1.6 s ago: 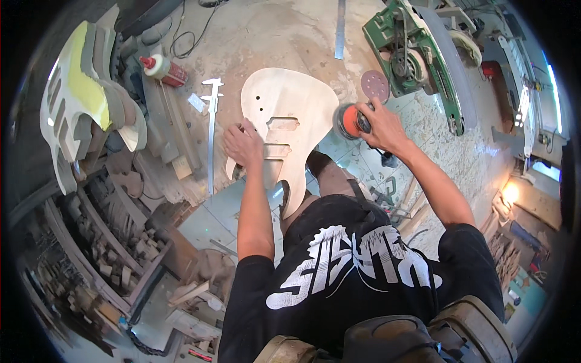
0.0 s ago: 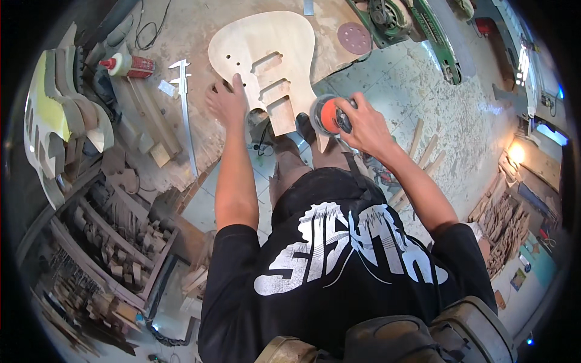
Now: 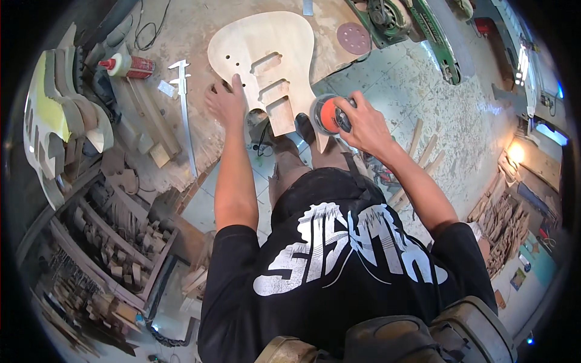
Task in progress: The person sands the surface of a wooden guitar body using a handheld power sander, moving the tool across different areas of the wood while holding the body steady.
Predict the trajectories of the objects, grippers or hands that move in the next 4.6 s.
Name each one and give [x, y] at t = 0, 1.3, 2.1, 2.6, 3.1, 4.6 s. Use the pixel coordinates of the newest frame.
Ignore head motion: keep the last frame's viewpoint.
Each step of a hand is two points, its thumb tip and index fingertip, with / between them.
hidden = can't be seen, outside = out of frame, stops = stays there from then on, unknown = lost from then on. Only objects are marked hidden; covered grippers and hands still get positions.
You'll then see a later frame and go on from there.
orange and black power sander: [336, 116] [349, 144] [342, 131] [342, 119] [335, 110] [322, 84]
right hand: [346, 131]/[339, 105] [353, 163]/[349, 140] [348, 148]/[345, 124] [349, 133]/[340, 108] [346, 121]/[335, 96] [330, 92]/[317, 66]

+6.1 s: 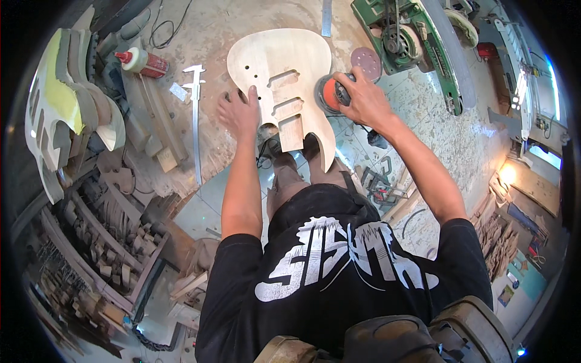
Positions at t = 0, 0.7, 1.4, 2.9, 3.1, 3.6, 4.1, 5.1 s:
orange and black power sander: [338, 96] [324, 92] [326, 87] [347, 72] [335, 64] [328, 59] [324, 111] [329, 96]
right hand: [345, 103]/[336, 77] [334, 97]/[326, 70] [332, 93]/[326, 66] [349, 70]/[349, 43] [337, 65]/[335, 37] [333, 59]/[328, 33] [341, 127]/[325, 106] [344, 115]/[329, 94]

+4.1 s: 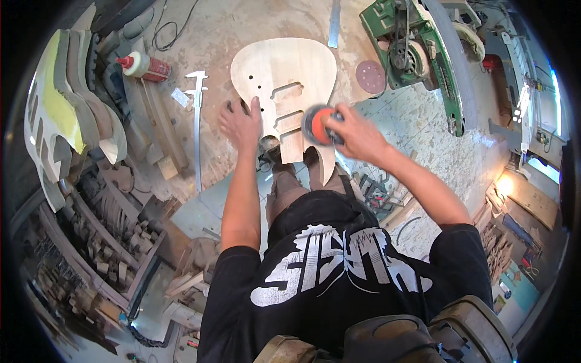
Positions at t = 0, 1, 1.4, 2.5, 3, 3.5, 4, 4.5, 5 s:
orange and black power sander: [325, 126] [331, 112] [351, 88] [335, 108] [338, 115] [334, 119] [336, 135] [332, 85] [310, 66]
right hand: [341, 143]/[326, 122] [345, 130]/[331, 110] [358, 93]/[349, 69] [350, 121]/[337, 97] [349, 127]/[337, 104] [348, 135]/[336, 112] [349, 153]/[337, 129] [338, 94]/[330, 66] [302, 52]/[289, 28]

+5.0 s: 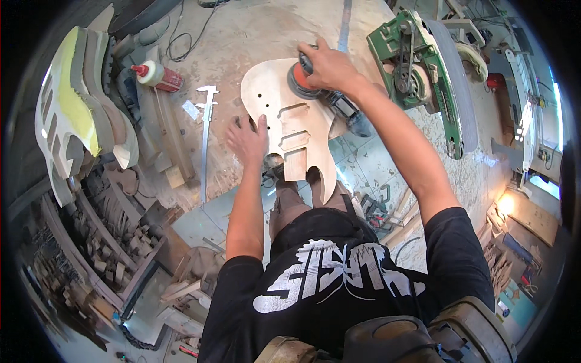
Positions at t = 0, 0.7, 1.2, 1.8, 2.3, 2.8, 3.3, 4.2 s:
orange and black power sander: [318, 87] [333, 77] [290, 83] [341, 88] [334, 73] [332, 122] [344, 95] [391, 181]
left hand: [262, 118]/[246, 117] [253, 121]/[248, 119] [252, 121]/[247, 119] [253, 121]/[248, 118] [252, 120]/[247, 117] [250, 121]/[245, 118] [249, 119]/[241, 118] [272, 113]/[248, 106]
right hand: [311, 74]/[300, 49] [327, 62]/[321, 36] [282, 68]/[270, 44] [344, 88]/[345, 59] [332, 64]/[324, 40] [347, 136]/[334, 111] [352, 97]/[348, 71] [391, 190]/[405, 169]

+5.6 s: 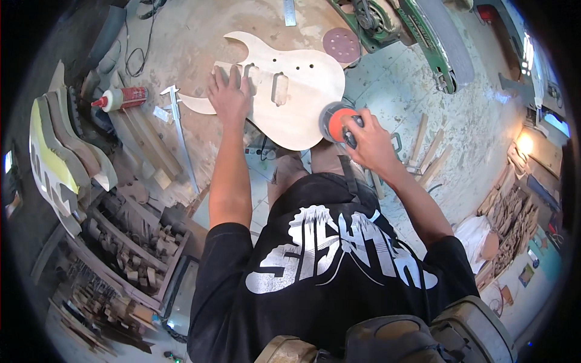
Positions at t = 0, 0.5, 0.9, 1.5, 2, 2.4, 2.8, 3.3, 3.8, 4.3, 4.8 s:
orange and black power sander: [343, 126] [340, 120] [345, 114] [354, 103] [355, 94] [329, 89] [307, 85] [260, 101] [264, 82] [264, 80] [270, 55]
left hand: [245, 78]/[233, 65] [245, 78]/[233, 65] [245, 78]/[232, 65] [246, 79]/[233, 66] [246, 79]/[232, 66] [236, 79]/[219, 67] [220, 85]/[205, 78] [222, 85]/[207, 78] [224, 84]/[208, 77] stops
right hand: [349, 147]/[343, 121] [352, 140]/[342, 115] [356, 132]/[348, 108] [361, 116]/[357, 91] [363, 106]/[357, 79] [340, 101]/[329, 78] [323, 93]/[301, 77] [275, 104]/[246, 91] [277, 80]/[252, 60] [280, 82]/[255, 60] [264, 49]/[246, 26]

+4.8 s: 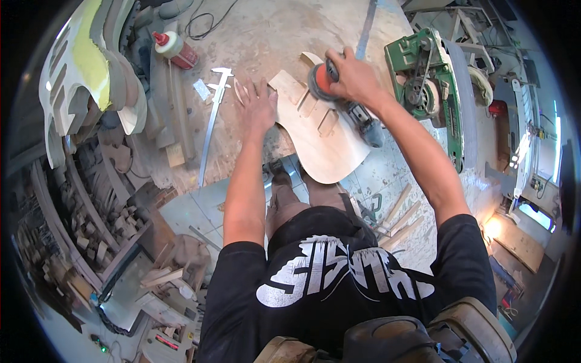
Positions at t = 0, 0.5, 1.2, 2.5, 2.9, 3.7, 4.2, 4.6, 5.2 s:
pale wooden guitar body: [324, 123] [323, 123] [322, 123] [318, 125] [315, 125] [311, 125] [309, 127] stops
orange and black power sander: [334, 91] [311, 104] [342, 110] [351, 149] [380, 128] [383, 153] [385, 148] [387, 145] [383, 137]
right hand: [332, 84]/[328, 56] [318, 108]/[306, 82] [354, 118]/[345, 92] [358, 164]/[355, 140] [381, 131]/[390, 109] [385, 164]/[392, 142] [385, 158]/[394, 136] [388, 154]/[396, 132] [388, 147]/[394, 122]

